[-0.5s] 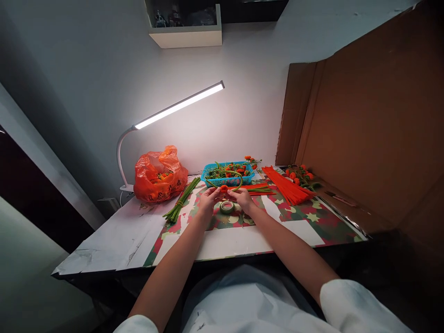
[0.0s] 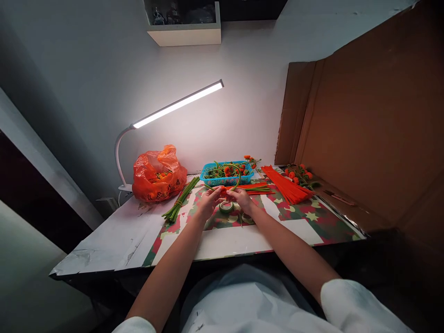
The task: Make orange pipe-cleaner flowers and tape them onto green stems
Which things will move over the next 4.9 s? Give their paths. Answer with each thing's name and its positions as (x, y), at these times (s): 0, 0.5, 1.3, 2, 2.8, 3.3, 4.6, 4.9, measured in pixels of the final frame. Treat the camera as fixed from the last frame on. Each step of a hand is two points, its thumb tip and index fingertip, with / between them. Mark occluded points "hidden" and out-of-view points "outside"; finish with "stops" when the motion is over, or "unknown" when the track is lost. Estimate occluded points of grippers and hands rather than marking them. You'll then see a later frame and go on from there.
left hand: (222, 188)/(222, 187) (224, 190)/(222, 191) (223, 190)/(220, 192) (226, 190)/(224, 191) stops

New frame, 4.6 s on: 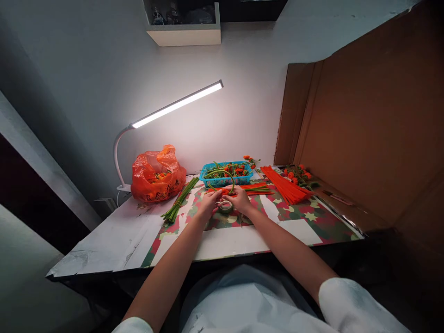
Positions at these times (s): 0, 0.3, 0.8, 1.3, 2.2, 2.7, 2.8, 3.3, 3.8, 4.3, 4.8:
left hand: (224, 189)/(223, 195) (224, 190)/(223, 194) (225, 190)/(224, 195) (226, 190)/(227, 196) (221, 188)/(222, 194) (223, 188)/(223, 196) (223, 188)/(224, 195) (222, 187)/(223, 192) (222, 187)/(222, 195) (223, 188)/(216, 187) (228, 192)/(226, 192)

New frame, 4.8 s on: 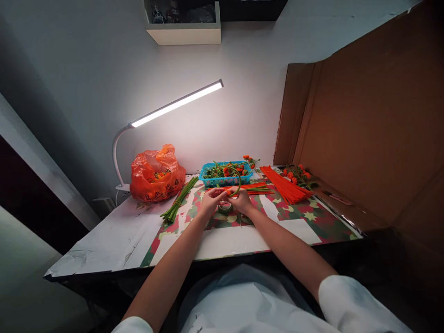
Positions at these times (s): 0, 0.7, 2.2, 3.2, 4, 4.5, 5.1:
left hand: (228, 192)/(226, 192) (229, 193)/(227, 192) (225, 191)/(218, 187) (223, 191)/(222, 191) (224, 191)/(223, 193) (227, 192)/(223, 196) (227, 192)/(226, 196)

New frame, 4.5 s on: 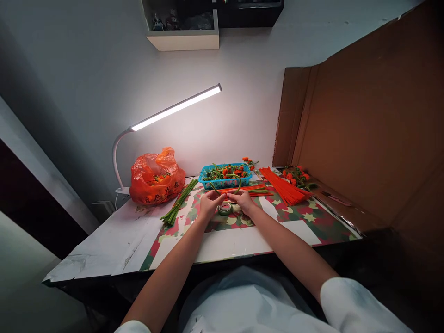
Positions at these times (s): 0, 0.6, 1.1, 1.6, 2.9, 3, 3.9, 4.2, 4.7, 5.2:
left hand: (226, 194)/(222, 198) (227, 194)/(226, 198) (225, 193)/(226, 196) (226, 194)/(224, 197) (219, 190)/(219, 192) (218, 191)/(218, 192) (219, 190)/(218, 190) (225, 193)/(222, 192) (218, 189)/(220, 190) (224, 192)/(225, 193)

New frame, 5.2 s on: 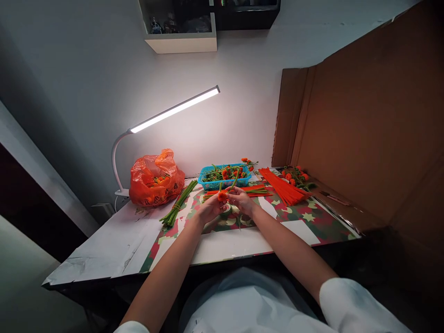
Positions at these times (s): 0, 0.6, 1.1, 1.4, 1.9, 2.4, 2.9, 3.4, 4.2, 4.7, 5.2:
right hand: (226, 195)/(226, 190) (227, 199)/(225, 193) (226, 195)/(229, 189) (224, 195)/(229, 192) (223, 197)/(226, 193) (225, 196)/(227, 193) (225, 194)/(228, 186) (225, 196)/(225, 197) (220, 199)/(221, 198) (223, 196)/(225, 195) (226, 199)/(227, 200)

